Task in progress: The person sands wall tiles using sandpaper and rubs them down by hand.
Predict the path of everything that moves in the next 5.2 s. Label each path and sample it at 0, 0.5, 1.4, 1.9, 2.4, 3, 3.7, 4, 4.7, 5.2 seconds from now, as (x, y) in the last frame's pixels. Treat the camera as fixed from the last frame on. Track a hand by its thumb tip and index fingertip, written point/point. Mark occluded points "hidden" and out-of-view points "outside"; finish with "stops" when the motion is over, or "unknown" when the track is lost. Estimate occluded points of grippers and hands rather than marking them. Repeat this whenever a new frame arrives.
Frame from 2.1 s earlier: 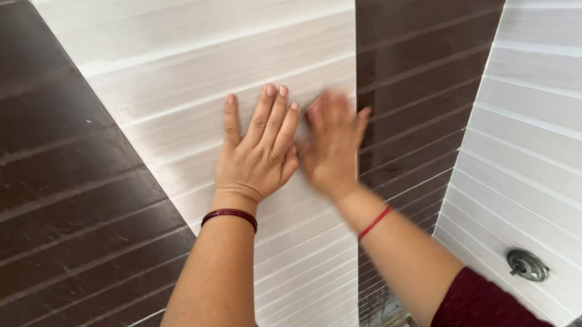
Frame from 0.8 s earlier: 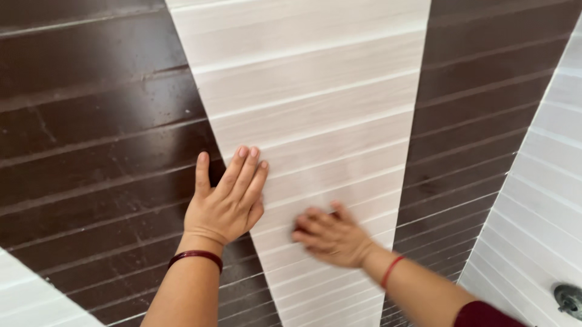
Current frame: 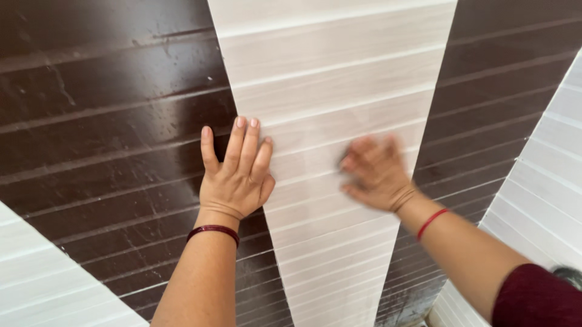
folded reddish-brown sandpaper: (352, 158) (297, 174) (329, 168) (205, 125) (338, 22) (286, 127) (415, 108) (445, 99) (531, 85) (466, 74)
left hand: (261, 162)/(266, 137) (257, 161)/(262, 131) (249, 153)/(249, 124) (204, 123)/(154, 91) (258, 144)/(215, 89) (217, 165)/(182, 122) (350, 141)/(348, 92) (383, 153)/(383, 102) (371, 159)/(368, 108) (370, 161)/(368, 109)
right hand: (340, 186)/(337, 155) (293, 193)/(286, 171) (323, 197)/(316, 169) (229, 169)/(215, 128) (316, 59)/(347, 4) (291, 154)/(272, 118) (383, 121)/(432, 98) (411, 119)/(460, 87) (512, 79)/(544, 73) (434, 102)/(486, 60)

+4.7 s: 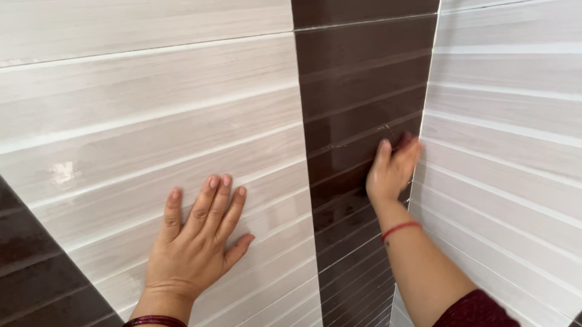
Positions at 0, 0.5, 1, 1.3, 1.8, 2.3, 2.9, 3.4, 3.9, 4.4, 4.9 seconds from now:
folded reddish-brown sandpaper: (402, 145) (337, 144) (350, 152) (354, 153) (402, 173) (414, 103) (236, 127) (346, 117) (295, 238) (257, 283) (202, 145)
left hand: (253, 237)/(241, 187) (257, 238)/(247, 186) (251, 237)/(242, 188) (273, 211)/(267, 166) (341, 200)/(348, 157) (336, 200)/(349, 159) (275, 201)/(283, 155) (192, 240)/(194, 195) (165, 235)/(173, 195) (159, 239)/(163, 198) (143, 236)/(135, 197)
right hand: (384, 142)/(411, 134) (316, 170)/(349, 132) (353, 172)/(358, 140) (351, 168)/(361, 132) (385, 164)/(417, 163) (395, 110)/(434, 93) (229, 172)/(249, 120) (313, 136)/(349, 106) (308, 214)/(306, 217) (248, 309)/(232, 284) (204, 184)/(216, 139)

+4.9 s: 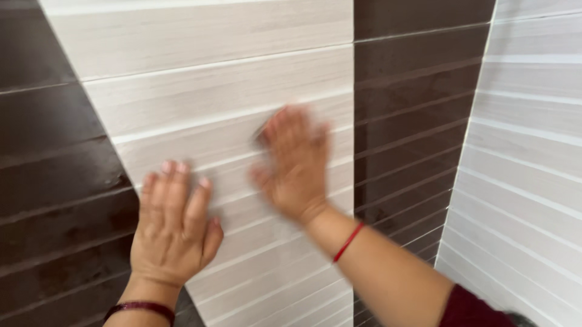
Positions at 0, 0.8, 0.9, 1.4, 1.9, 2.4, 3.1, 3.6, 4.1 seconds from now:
folded reddish-brown sandpaper: (266, 133) (395, 142) (420, 147) outside outside (537, 158) (477, 123) (484, 173) outside
left hand: (214, 213)/(210, 177) (344, 222)/(347, 180) (356, 218)/(361, 177) (398, 191)/(402, 151) (430, 185)/(430, 150) (435, 188)/(441, 153) (426, 196)/(437, 157) (427, 191)/(435, 152) (546, 190)/(502, 148)
right hand: (265, 170)/(280, 127) (400, 154)/(410, 124) (429, 162)/(428, 132) (572, 160)/(548, 126) outside (560, 175)/(521, 153) (479, 154)/(468, 127) (500, 199)/(481, 167) outside

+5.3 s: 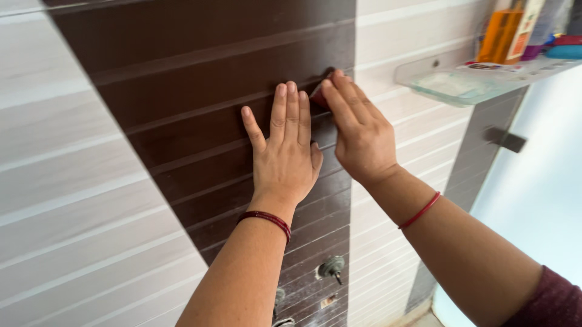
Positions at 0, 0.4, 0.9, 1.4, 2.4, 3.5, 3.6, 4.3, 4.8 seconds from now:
folded reddish-brown sandpaper: (322, 93) (425, 40) (450, 82) (483, 80) (466, 75) (481, 87) (467, 80) (295, 129) (291, 114)
left hand: (317, 143)/(301, 93) (338, 131)/(326, 79) (367, 118)/(347, 62) (418, 107)/(400, 64) (413, 106)/(397, 67) (407, 108)/(393, 69) (401, 111)/(389, 71) (251, 174)/(245, 138) (245, 208)/(221, 176)
right hand: (341, 108)/(328, 77) (425, 63)/(418, 29) (470, 86)/(456, 78) (464, 66)/(464, 67) (473, 79)/(471, 65) (470, 98)/(464, 95) (465, 93)/(455, 89) (291, 177)/(281, 156) (270, 174)/(271, 139)

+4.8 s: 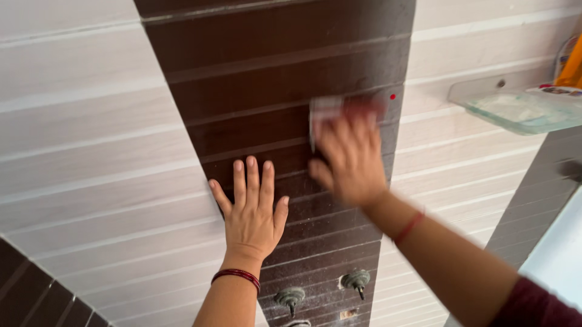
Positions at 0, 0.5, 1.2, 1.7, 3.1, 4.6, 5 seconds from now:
folded reddish-brown sandpaper: (344, 116) (297, 238) (284, 246) (279, 231) (353, 243) (275, 273) (206, 206)
left hand: (285, 202)/(267, 168) (262, 249)/(252, 211) (258, 260)/(245, 223) (260, 264)/(243, 231) (304, 270)/(265, 253) (243, 317)/(223, 290) (241, 322)/(215, 299)
right hand: (313, 173)/(319, 139) (299, 269)/(283, 242) (282, 263)/(269, 247) (279, 267)/(271, 241) (355, 272)/(344, 247) (275, 294)/(246, 286) (205, 242)/(183, 230)

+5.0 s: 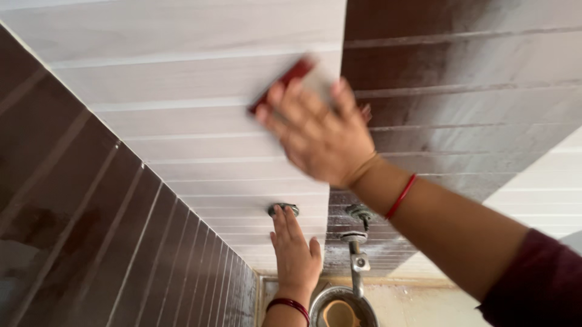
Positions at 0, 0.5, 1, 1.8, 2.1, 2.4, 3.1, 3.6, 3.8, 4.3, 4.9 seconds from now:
folded reddish-brown sandpaper: (302, 91) (296, 55) (226, 118) (211, 125) (451, 99) (281, 150) (431, 98) (492, 181) (500, 124) (517, 159) (492, 168)
left hand: (312, 238)/(286, 208) (289, 236)/(272, 208) (179, 212)/(187, 205) (185, 182)/(176, 172) (228, 154)/(185, 158) (236, 151)/(190, 162) (360, 139)/(312, 106) (364, 153)/(307, 126) (407, 141)/(351, 114) (482, 143)/(478, 100) (476, 149)/(483, 109)
right hand: (292, 143)/(271, 120) (270, 129)/(247, 87) (219, 155)/(179, 128) (223, 170)/(187, 146) (365, 130)/(401, 85) (266, 184)/(255, 155) (378, 133)/(401, 87) (468, 172)/(526, 163) (430, 149)/(486, 114) (463, 168)/(530, 146) (449, 183)/(487, 152)

